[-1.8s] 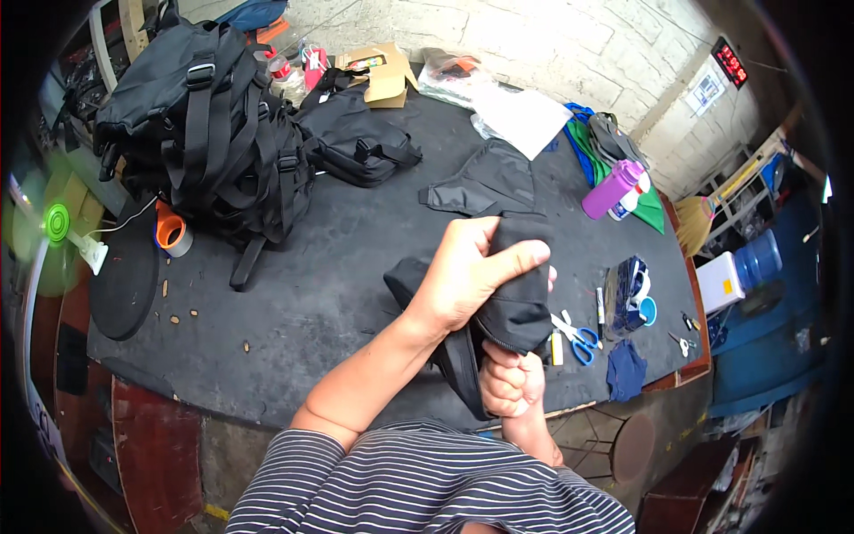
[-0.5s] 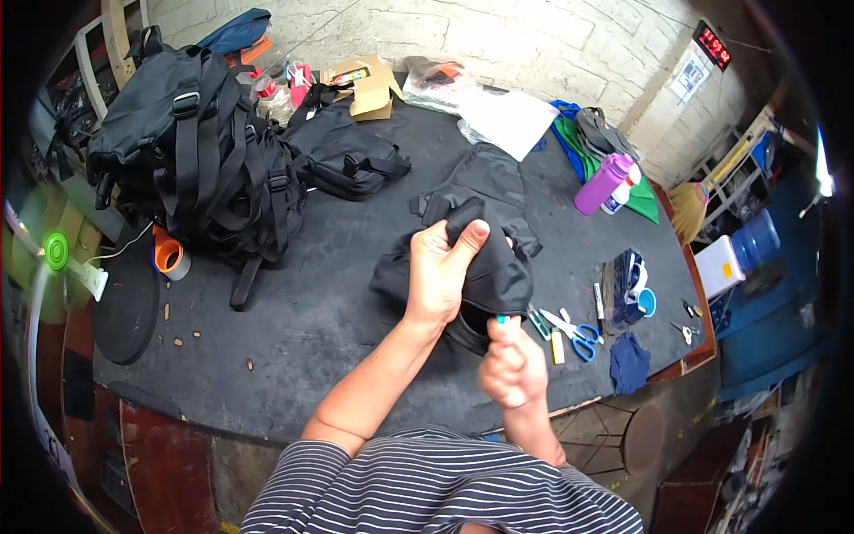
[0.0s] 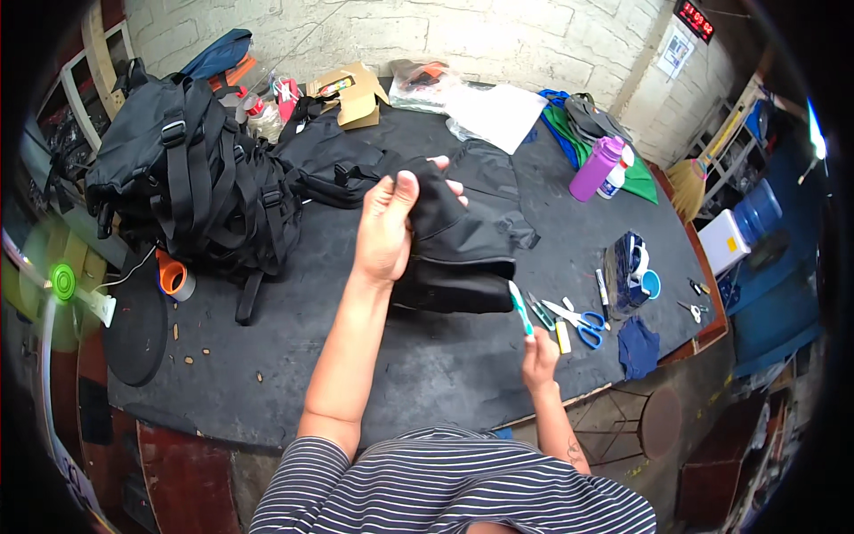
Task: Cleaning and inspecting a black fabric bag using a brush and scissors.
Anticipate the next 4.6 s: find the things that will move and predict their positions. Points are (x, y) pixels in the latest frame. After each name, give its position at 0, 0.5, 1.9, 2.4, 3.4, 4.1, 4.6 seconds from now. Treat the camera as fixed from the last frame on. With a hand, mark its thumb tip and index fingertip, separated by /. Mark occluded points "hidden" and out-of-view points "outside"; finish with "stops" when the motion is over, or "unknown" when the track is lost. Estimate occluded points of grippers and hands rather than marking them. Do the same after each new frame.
black Yamaha fabric bag with straps: (451, 254) (457, 275) (475, 289) (455, 314) (448, 306) (454, 328) (483, 307)
green and white toothbrush: (522, 311) hidden hidden (544, 303) (544, 303) (544, 303) hidden
left hand: (404, 171)/(444, 165) (350, 203)/(397, 190) (354, 230)/(384, 223) (445, 197)/(446, 208) (434, 245)/(430, 215) (481, 237)/(491, 223) (407, 241)/(443, 254)
right hand: (528, 336)/(526, 332) (544, 230)/(504, 231) (583, 190)/(595, 192) (478, 292)/(493, 280) (519, 281)/(506, 280) (474, 263)/(478, 231) (543, 309)/(516, 248)

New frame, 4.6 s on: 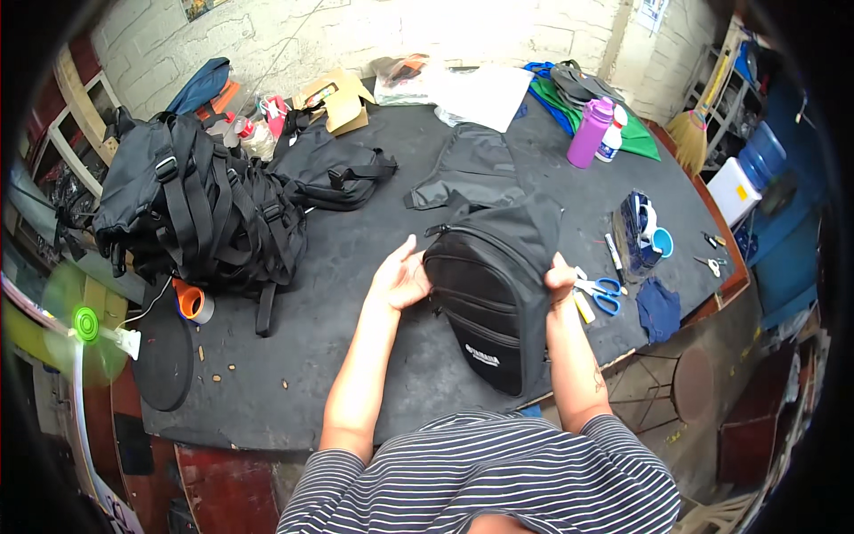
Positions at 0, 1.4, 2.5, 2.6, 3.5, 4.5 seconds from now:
black Yamaha fabric bag with straps: (491, 287) (462, 268) (466, 251) (464, 247) (463, 238) (462, 235)
left hand: (410, 233)/(447, 241) (353, 214)/(387, 215) (361, 207)/(384, 199) (371, 206)/(393, 201) (368, 185)/(385, 187) (397, 184)/(388, 168)
right hand: (549, 281)/(516, 224) (560, 227)/(527, 227) (550, 188)/(545, 193) (561, 187)/(555, 190) (541, 152)/(538, 163) (528, 168)/(532, 157)

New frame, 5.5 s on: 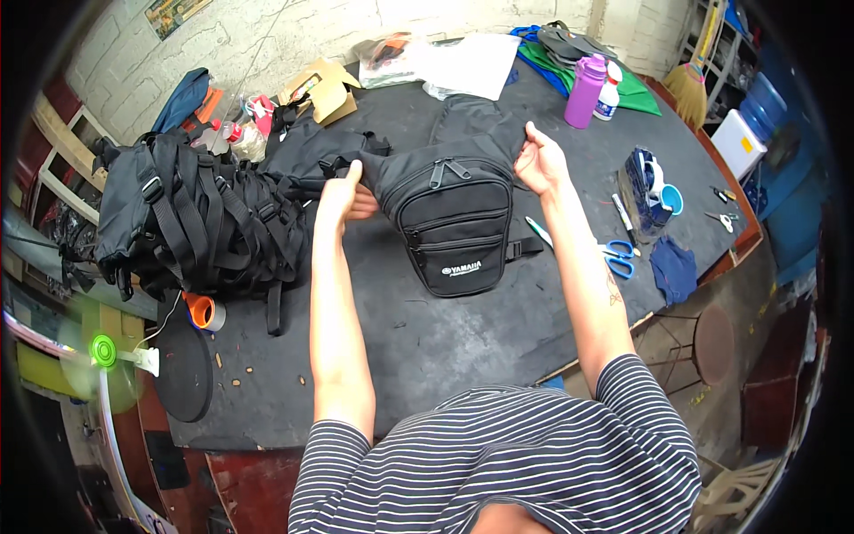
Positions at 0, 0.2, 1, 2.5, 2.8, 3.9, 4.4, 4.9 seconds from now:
black Yamaha fabric bag with straps: (448, 220) (441, 214) (450, 253) (463, 290) (463, 293) (462, 295) (439, 275) (414, 246)
yellow lighter: hidden hidden hidden hidden (483, 201) (487, 199) (540, 215) (574, 280)
left hand: (364, 164)/(369, 184) (419, 117)/(402, 129) (330, 200)/(360, 177) (452, 158)/(456, 174) (444, 161)/(449, 177) (448, 163)/(452, 177) (428, 85)/(437, 97) (500, 262)/(475, 266)
right hand: (530, 119)/(511, 118) (500, 113)/(484, 125) (589, 153)/(605, 140) (509, 206)/(509, 201) (467, 197)/(478, 189) (468, 194)/(483, 185) (525, 211)/(536, 209) (499, 292)/(492, 263)

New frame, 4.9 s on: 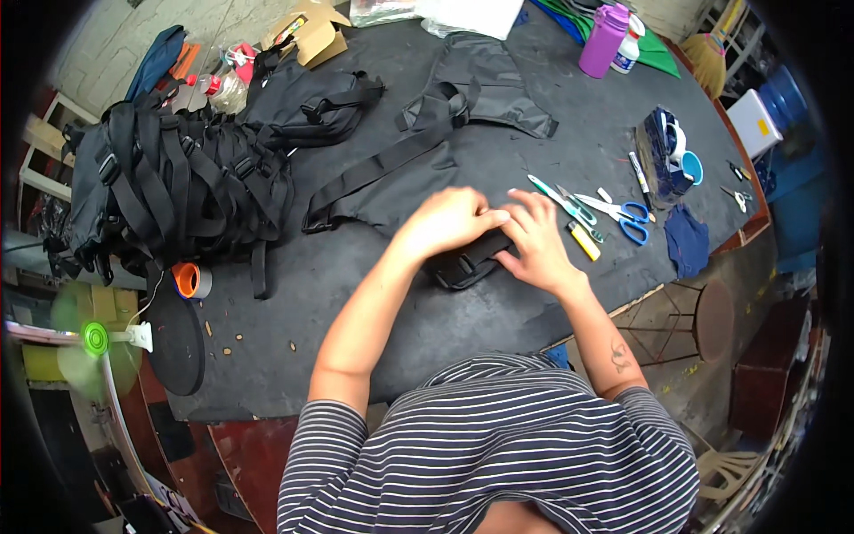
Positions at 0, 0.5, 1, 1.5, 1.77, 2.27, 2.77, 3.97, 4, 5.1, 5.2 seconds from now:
black Yamaha fabric bag with straps: (407, 198) (416, 188) (413, 172) (413, 177) (432, 175) (425, 173) (427, 174) (405, 181) (405, 180) (412, 174) (412, 172)
yellow lighter: (583, 242) (583, 242) (579, 232) (574, 236) (564, 223) (545, 196) (533, 204) (508, 235) (509, 235) (500, 224) (504, 214)
left hand: (505, 218)/(476, 220) (463, 249)/(459, 238) (462, 211)/(458, 203) (447, 199)/(451, 200) (427, 199)/(440, 197) (384, 200)/(402, 202) (423, 198)/(440, 200) (438, 200)/(459, 201) (438, 201)/(458, 201) (463, 196)/(456, 203) (463, 195)/(456, 204)
right hand: (502, 250)/(495, 218) (523, 165)/(548, 152) (570, 243)/(582, 225) (557, 235)/(570, 219) (533, 220)/(540, 207) (507, 202)/(521, 192) (510, 200)/(526, 196) (490, 230)/(508, 227) (492, 227)/(511, 225) (486, 227)/(501, 220) (489, 219)/(506, 212)

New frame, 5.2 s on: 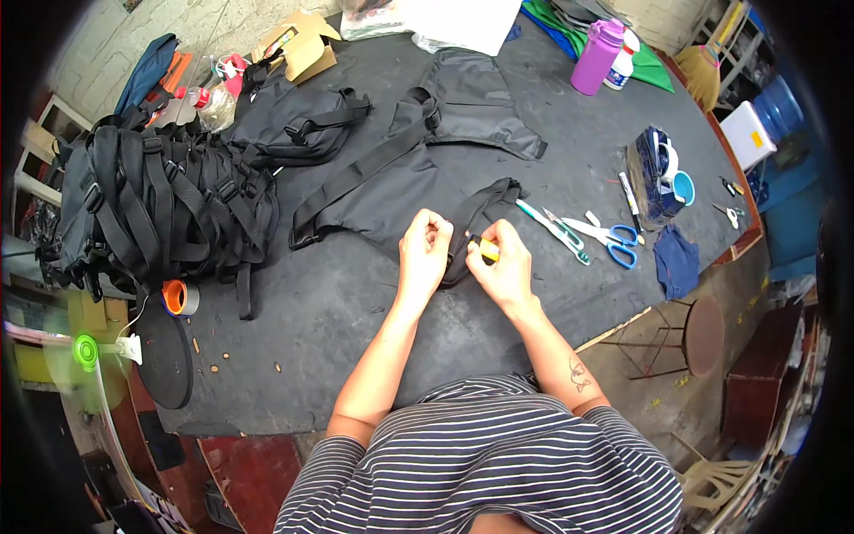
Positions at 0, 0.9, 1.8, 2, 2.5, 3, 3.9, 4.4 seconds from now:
yellow lighter: (487, 248) (512, 228) (504, 218) (503, 220) (499, 227) (533, 217) (520, 217) (491, 237)
left hand: (448, 222)/(441, 231) (467, 225)/(454, 229) (463, 183)/(455, 209) (472, 187)/(460, 206) (455, 192)/(447, 216) (479, 200)/(465, 203) (427, 232)/(414, 248) (434, 221)/(418, 248)
right hand: (474, 247)/(492, 240) (495, 217)/(512, 217) (479, 207)/(491, 208) (493, 192)/(498, 204) (474, 219)/(489, 203) (496, 216)/(506, 201) (524, 191)/(506, 203) (475, 233)/(495, 224)

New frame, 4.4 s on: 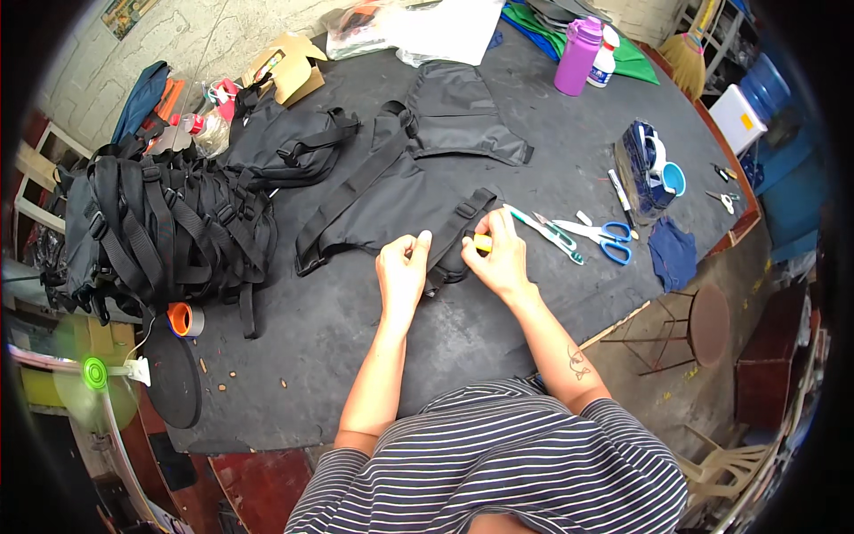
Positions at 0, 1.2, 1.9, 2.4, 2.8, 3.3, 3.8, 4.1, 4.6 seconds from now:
yellow lighter: (482, 244) (555, 242) (498, 236) (490, 241) (520, 215) (684, 280) (527, 262) (504, 259) (519, 237)
left hand: (426, 232)/(411, 260) (455, 206)/(463, 209) (451, 192)/(458, 206) (444, 188)/(453, 205) (447, 191)/(460, 208) (454, 205)/(436, 197) (511, 246)/(511, 244) (487, 241)/(489, 243) (476, 263)/(458, 212)
right hand: (467, 242)/(485, 231) (572, 206)/(566, 209) (483, 228)/(502, 225) (467, 235)/(487, 222) (495, 204)/(496, 211) (674, 271)/(677, 267) (534, 229)/(522, 247) (508, 229)/(505, 246) (509, 236)/(522, 228)

